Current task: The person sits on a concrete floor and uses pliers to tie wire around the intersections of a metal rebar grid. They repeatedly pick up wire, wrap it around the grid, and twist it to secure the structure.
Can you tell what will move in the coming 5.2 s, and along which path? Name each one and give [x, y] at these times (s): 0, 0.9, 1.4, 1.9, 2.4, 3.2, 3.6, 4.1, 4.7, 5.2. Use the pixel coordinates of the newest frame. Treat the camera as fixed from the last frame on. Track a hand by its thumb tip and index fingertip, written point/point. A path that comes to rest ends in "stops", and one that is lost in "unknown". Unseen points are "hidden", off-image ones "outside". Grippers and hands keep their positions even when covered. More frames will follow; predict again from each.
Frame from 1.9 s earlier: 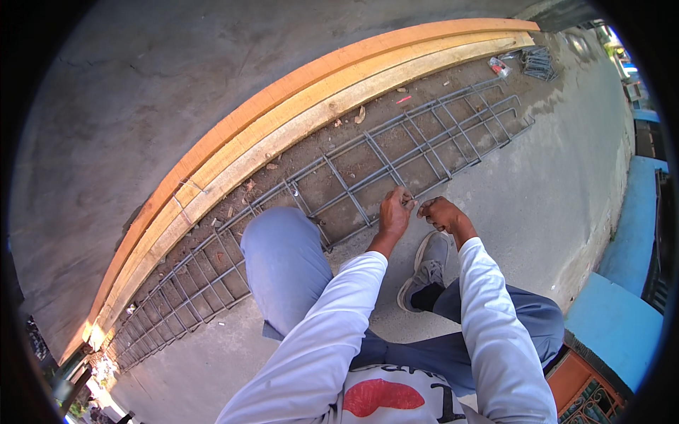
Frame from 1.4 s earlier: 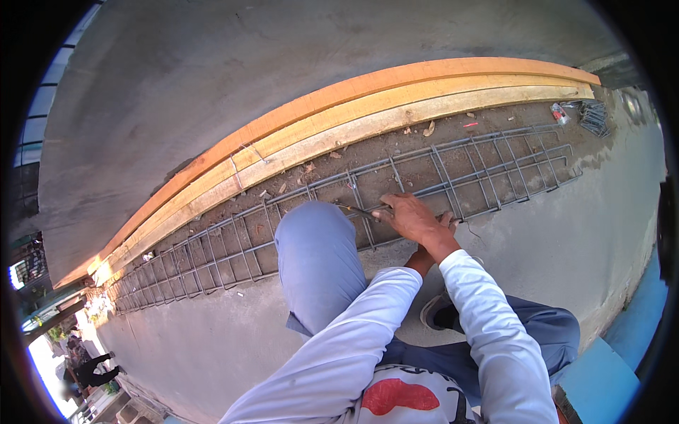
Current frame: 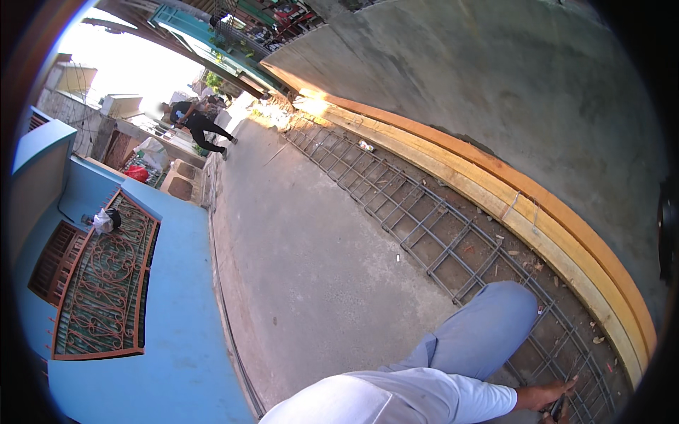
metal pliers with dark handles: [561, 404] outside outside outside outside outside outside outside outside outside
left hand: [577, 377]/[572, 389] [545, 403]/[541, 400] [545, 409]/[541, 405] [548, 403]/[545, 400] [548, 403]/[545, 399] [548, 405]/[543, 400] [548, 405]/[542, 401] [547, 411]/[537, 407] [542, 413]/[538, 416] outside
right hand: [553, 410]/[558, 399] outside outside outside outside outside outside outside outside outside

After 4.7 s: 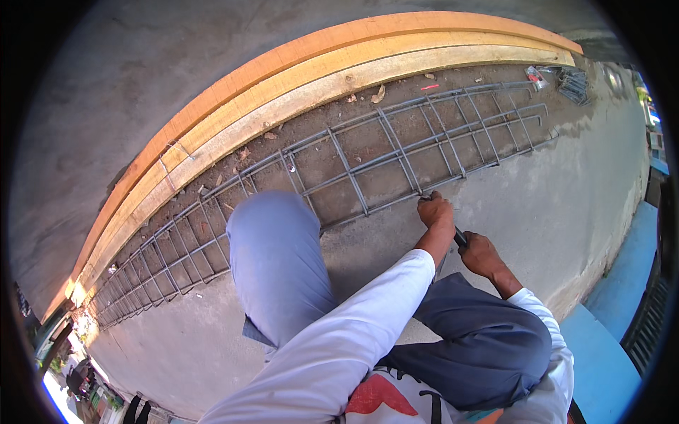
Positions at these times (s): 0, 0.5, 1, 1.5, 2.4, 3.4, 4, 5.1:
metal pliers with dark handles: [454, 231] [438, 235] [452, 230] [459, 222] hidden [454, 198] [448, 222] [451, 208]
left hand: [435, 187]/[436, 193] [446, 204]/[441, 211] [444, 191]/[445, 202] [450, 186]/[450, 197] [295, 128]/[275, 103] [290, 140]/[270, 108] [285, 140]/[267, 108] [290, 148]/[270, 109]
right hand: [450, 246]/[459, 249] [426, 249]/[425, 257] [454, 252]/[466, 227] [462, 235]/[469, 231] [456, 222]/[456, 236] [475, 203]/[471, 189] [444, 232]/[449, 244] [468, 225]/[473, 207]

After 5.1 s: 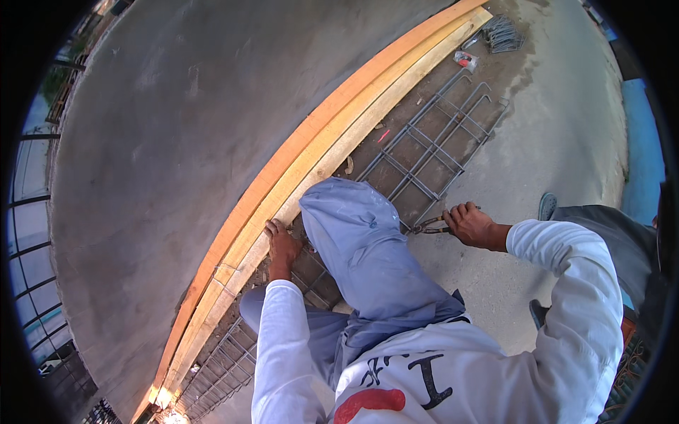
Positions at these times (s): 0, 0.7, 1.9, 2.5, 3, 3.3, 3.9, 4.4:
metal pliers with dark handles: [434, 225] [431, 239] [400, 189] [395, 204] [391, 215] stops
left hand: [300, 241]/[273, 219] [304, 242]/[270, 222] [302, 241]/[273, 221] [291, 232]/[276, 215] [269, 246]/[260, 234] [271, 251]/[264, 232] [370, 358]/[366, 351] outside
right hand: [455, 229]/[452, 213] [446, 260]/[454, 247] [404, 207]/[397, 196] [415, 215]/[410, 204] [343, 187]/[342, 179] [327, 204]/[330, 198] [431, 316]/[433, 309] [522, 346]/[522, 339]

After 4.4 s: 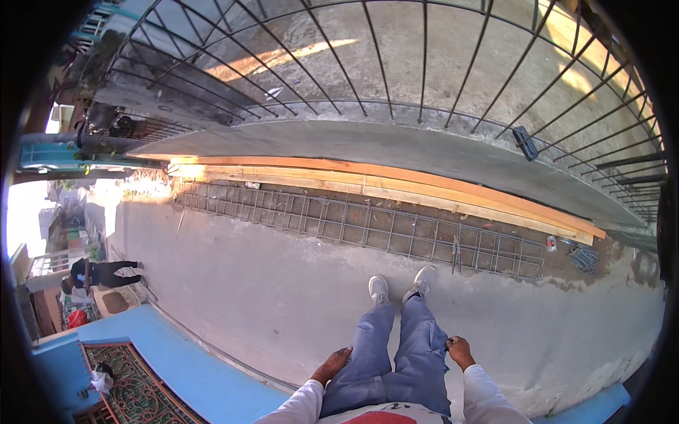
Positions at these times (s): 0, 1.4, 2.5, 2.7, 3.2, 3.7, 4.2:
left hand: [351, 356]/[353, 348] [245, 345]/[252, 345] [171, 294]/[177, 296] [170, 291]/[175, 293] [154, 261]/[159, 263] [142, 246]/[147, 248] [141, 237]/[145, 239]
right hand: [448, 342]/[449, 341] [311, 237]/[313, 234] [189, 220]/[195, 219] [160, 204]/[166, 203] [123, 169]/[128, 165] [134, 168]/[137, 163] [83, 145]/[80, 144]

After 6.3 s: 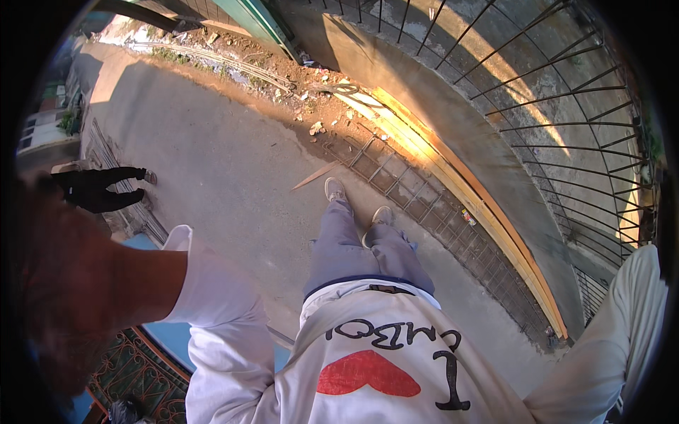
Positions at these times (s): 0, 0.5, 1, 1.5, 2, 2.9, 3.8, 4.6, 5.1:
coiled bundle of tie wire: [339, 90] [339, 90] [339, 90] [339, 90] [339, 90] [314, 90] [329, 150] [372, 174] [382, 157]

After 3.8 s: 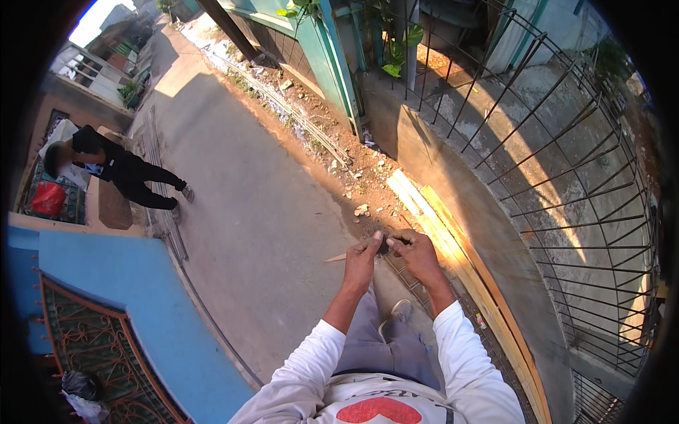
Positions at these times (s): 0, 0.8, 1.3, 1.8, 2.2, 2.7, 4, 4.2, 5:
coiled bundle of tie wire: [383, 245] [415, 276] [425, 260] [366, 233] [403, 227] [403, 227] hidden hidden hidden
long thin strand of tie wire: hidden hidden [443, 281] [434, 303] [427, 320] [441, 376] [522, 413] [519, 410] [513, 401]
left hand: [379, 234]/[387, 241] [423, 277]/[427, 286] [435, 269]/[432, 279] [393, 244]/[383, 247] [435, 279]/[429, 280] [527, 297]/[527, 291] [591, 341]/[592, 342] [591, 345]/[592, 346] [584, 324]/[583, 326]
right hand: [389, 243]/[390, 241] [433, 282]/[430, 284] [457, 292]/[444, 302] outside [438, 342]/[439, 332] [430, 392]/[428, 383] outside outside outside

